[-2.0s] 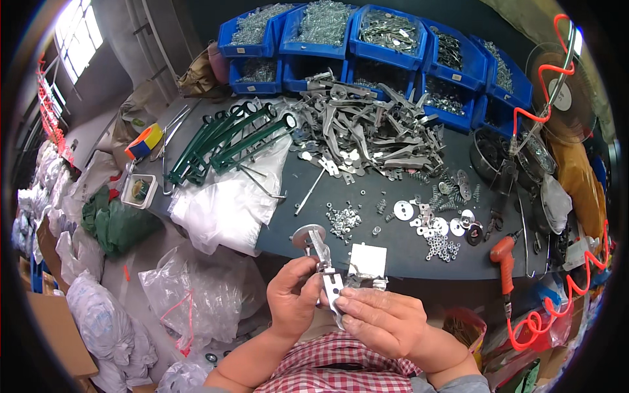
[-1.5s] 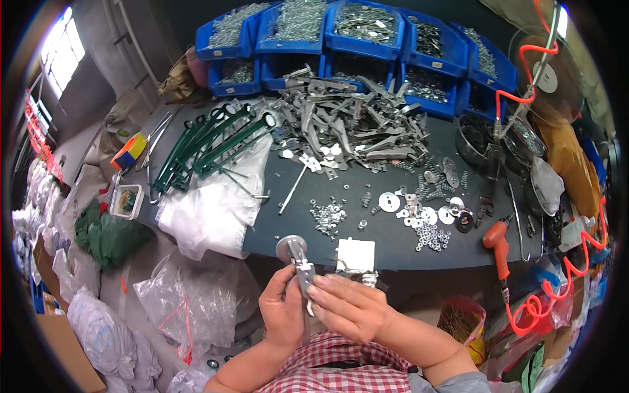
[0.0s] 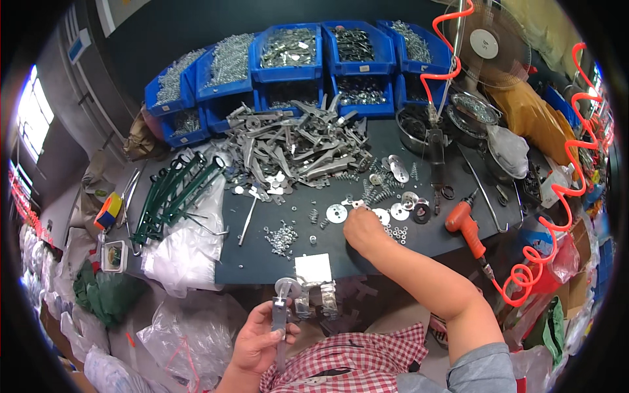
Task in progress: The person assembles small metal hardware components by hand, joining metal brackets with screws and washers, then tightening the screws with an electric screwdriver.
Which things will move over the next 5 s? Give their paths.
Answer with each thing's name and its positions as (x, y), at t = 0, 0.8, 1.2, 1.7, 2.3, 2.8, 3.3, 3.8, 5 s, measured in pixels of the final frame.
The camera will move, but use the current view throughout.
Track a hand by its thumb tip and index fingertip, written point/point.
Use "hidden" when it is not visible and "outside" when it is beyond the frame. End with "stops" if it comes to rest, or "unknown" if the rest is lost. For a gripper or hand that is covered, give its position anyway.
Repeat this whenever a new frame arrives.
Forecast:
silver caulking gun handle: (281, 309) (376, 319) (329, 325) (298, 317) (255, 281) (266, 275) (261, 278) (261, 297) (313, 324)
hooked steel plunger rod: (482, 192) (482, 192) (479, 190) (492, 224) (308, 297) (303, 293) (319, 305) (313, 322) hidden
small coil spring: hidden hidden hidden hidden hidden hidden (370, 180) (339, 198) hidden
small metal catch plate: (358, 205) (341, 314) hidden hidden hidden hidden hidden hidden hidden
left hand: (278, 334)/(276, 302) (316, 357)/(321, 317) (294, 360)/(290, 311) (279, 346)/(271, 302) (282, 305)/(256, 271) (285, 307)/(279, 277) (285, 308)/(293, 286) (289, 318)/(303, 301) (327, 361)/(326, 347)
right hand: (356, 229)/(357, 226) (349, 325)/(344, 317) (490, 227)/(495, 217) (484, 254)/(478, 245) (352, 322)/(340, 303) (331, 308)/(327, 292) (360, 189)/(374, 181) (342, 193)/(336, 186) (313, 325)/(312, 319)

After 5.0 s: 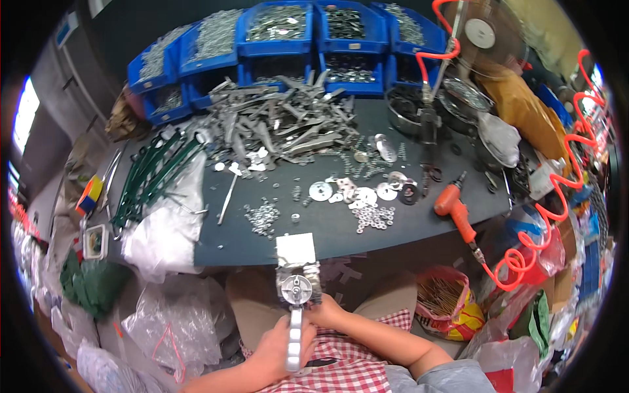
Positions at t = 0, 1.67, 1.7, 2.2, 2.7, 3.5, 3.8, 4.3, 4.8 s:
green caulking gun frame: (172, 167) (216, 238) (221, 239) (238, 280) (193, 255) (258, 271) (249, 266) (318, 263) (252, 296)
black ring washer: (409, 194) (414, 208) (415, 208) (299, 281) (299, 283) hidden hidden hidden hidden
flat metal disc with holes: (320, 192) (320, 192) (320, 192) (320, 192) (320, 192) (320, 192) (320, 192) (340, 180) (295, 281)
left hand: (312, 347)/(310, 333) (199, 266)/(210, 254) (205, 270)/(217, 259) (259, 308)/(264, 305) (232, 289)/(237, 285) (284, 277)/(289, 254) (305, 303)/(290, 265) (317, 304)/(301, 267) (307, 305)/(291, 268)
right hand: (297, 310)/(296, 303) (411, 215)/(419, 197) (409, 215)/(419, 197) (300, 297)/(314, 271) (300, 297)/(310, 271) (300, 299)/(313, 271) (323, 236)/(320, 221) (348, 179)/(353, 177) (305, 273)/(308, 264)

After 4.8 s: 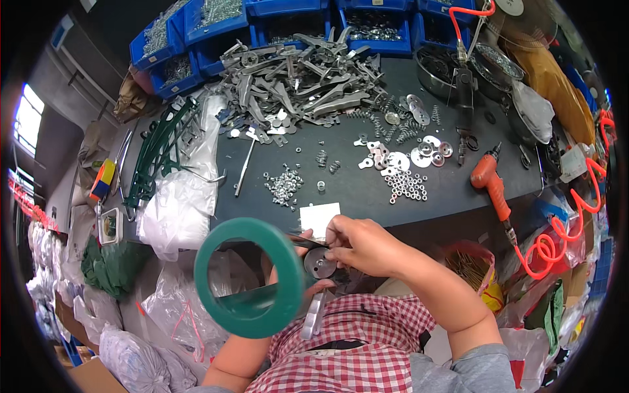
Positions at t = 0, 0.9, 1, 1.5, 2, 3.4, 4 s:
green caulking gun frame: (270, 285) (239, 274) (238, 264) (234, 278) stops
orange pneumatic screwdriver: (486, 176) (486, 178) (485, 177) (490, 226) (420, 262) (413, 299) (405, 302)
small screw: hidden hidden hidden hidden hidden (322, 223) (307, 233)
left hand: (331, 287)/(315, 245) (312, 289)/(304, 252) (288, 269)/(287, 249) (289, 188)/(288, 182) (321, 151)/(322, 143) (315, 227)/(318, 218) (305, 233)/(303, 233)
right hand: (331, 252)/(334, 241) (488, 197)/(500, 179) (488, 198)/(501, 179) (461, 237)/(464, 223) (385, 283)/(390, 269) (381, 310)/(385, 297) (372, 313)/(376, 294)

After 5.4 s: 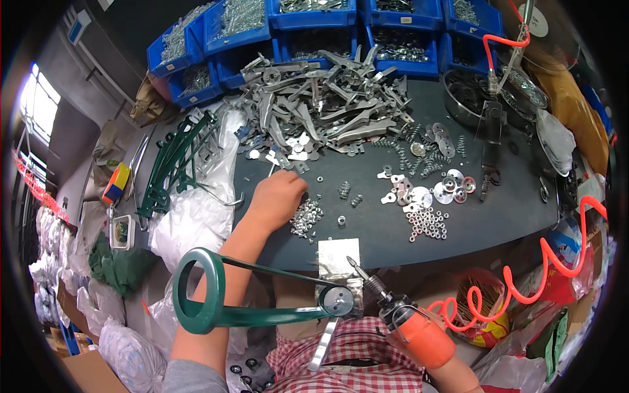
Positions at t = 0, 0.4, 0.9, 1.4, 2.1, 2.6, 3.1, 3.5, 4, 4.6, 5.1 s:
green caulking gun frame: (252, 309) (252, 309) (252, 309) (234, 329) (240, 356) (248, 342) (260, 309) (360, 287) (294, 319) stops
orange pneumatic screwdriver: (415, 331) (420, 329) (406, 341) (394, 313) (366, 270) (430, 297) (343, 309) (384, 281) (470, 283) (438, 316) (437, 321)
small screw: hidden (343, 237) (331, 251) (347, 209) (347, 256) (346, 299) hidden hidden hidden hidden hidden
left hand: (300, 195)/(303, 191) (331, 235)/(339, 231) (323, 249)/(325, 244) (304, 282)/(310, 263) (330, 295)/(325, 270) (333, 293)/(332, 279) (337, 289)/(337, 275) (342, 291)/(337, 270) (289, 214)/(289, 209) (336, 248)/(339, 238) (331, 246)/(351, 227)
right hand: (395, 326)/(394, 319) (382, 332)/(390, 318) (381, 333)/(391, 316) (358, 320)/(367, 292) (346, 300)/(360, 263) (424, 330)/(412, 305) (383, 333)/(402, 308) (386, 337)/(399, 301) (446, 318)/(451, 282) (400, 341)/(409, 311) (404, 338)/(408, 327)

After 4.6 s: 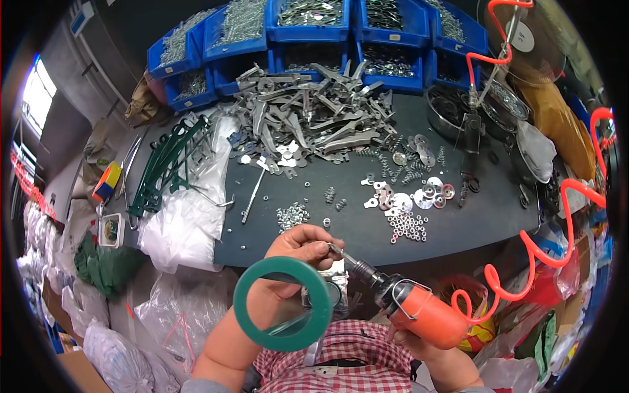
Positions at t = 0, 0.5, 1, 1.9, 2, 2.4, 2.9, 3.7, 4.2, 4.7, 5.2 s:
silver caulking gun handle: (316, 349) (316, 349) (316, 349) (316, 349) (316, 349) (316, 349) (316, 349) (316, 349) (316, 349) (316, 349) (306, 375)
green caulking gun frame: (287, 307) (287, 307) (273, 312) (277, 302) (270, 303) (251, 303) (258, 302) (279, 297) (279, 297) (274, 281) (177, 383)
orange pneumatic screwdriver: (421, 311) (419, 317) (360, 314) (481, 220) (490, 217) (485, 221) stops
round metal pusher disc: hidden hidden hidden hidden hidden (437, 199) (430, 189) (384, 248) (361, 273) (321, 294) (252, 282)
left hand: (323, 245)/(326, 235) (319, 242)/(337, 229) (334, 307)/(328, 280) (338, 310)/(322, 273) (338, 311)/(321, 275) (330, 313)/(314, 274) (332, 312)/(316, 274) (341, 312)/(326, 272) (340, 312)/(323, 272) (336, 313)/(322, 272) outside/(217, 315)
right hand: (385, 335)/(392, 306) (389, 334)/(392, 322) (378, 331)/(385, 311) (479, 241)/(491, 218) (488, 234)/(502, 215) (438, 205)/(441, 194) (426, 202)/(431, 189) (391, 256)/(390, 249) (363, 269)/(363, 265) (324, 287)/(332, 286) (350, 324)/(348, 302)

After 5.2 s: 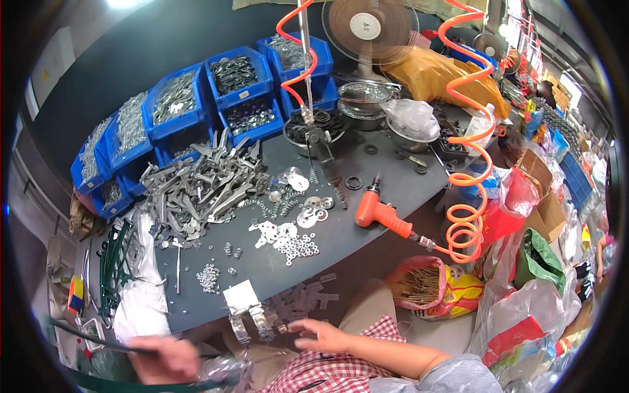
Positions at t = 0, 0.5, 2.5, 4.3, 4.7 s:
silver caulking gun handle: (221, 373) (279, 354) (240, 352) (250, 314) (288, 208)
hooked steel plunger rod: hidden (171, 329) hidden (183, 308) (321, 282)
green caulking gun frame: (128, 368) (157, 325) (198, 296) (169, 311) (323, 292)
round metal pusher disc: (179, 321) (86, 294) (186, 285) hidden hidden
black pneumatic nut driver: (319, 147) (319, 147) (137, 192) (239, 219) hidden
left hand: outside/(147, 332) (179, 356)/(181, 297) (237, 330)/(211, 278) (225, 317)/(196, 285) (121, 346)/(122, 349)
right hand: (297, 344)/(290, 327) (289, 314)/(262, 324) (173, 79)/(184, 51) (261, 325)/(250, 277) (310, 232)/(281, 228)

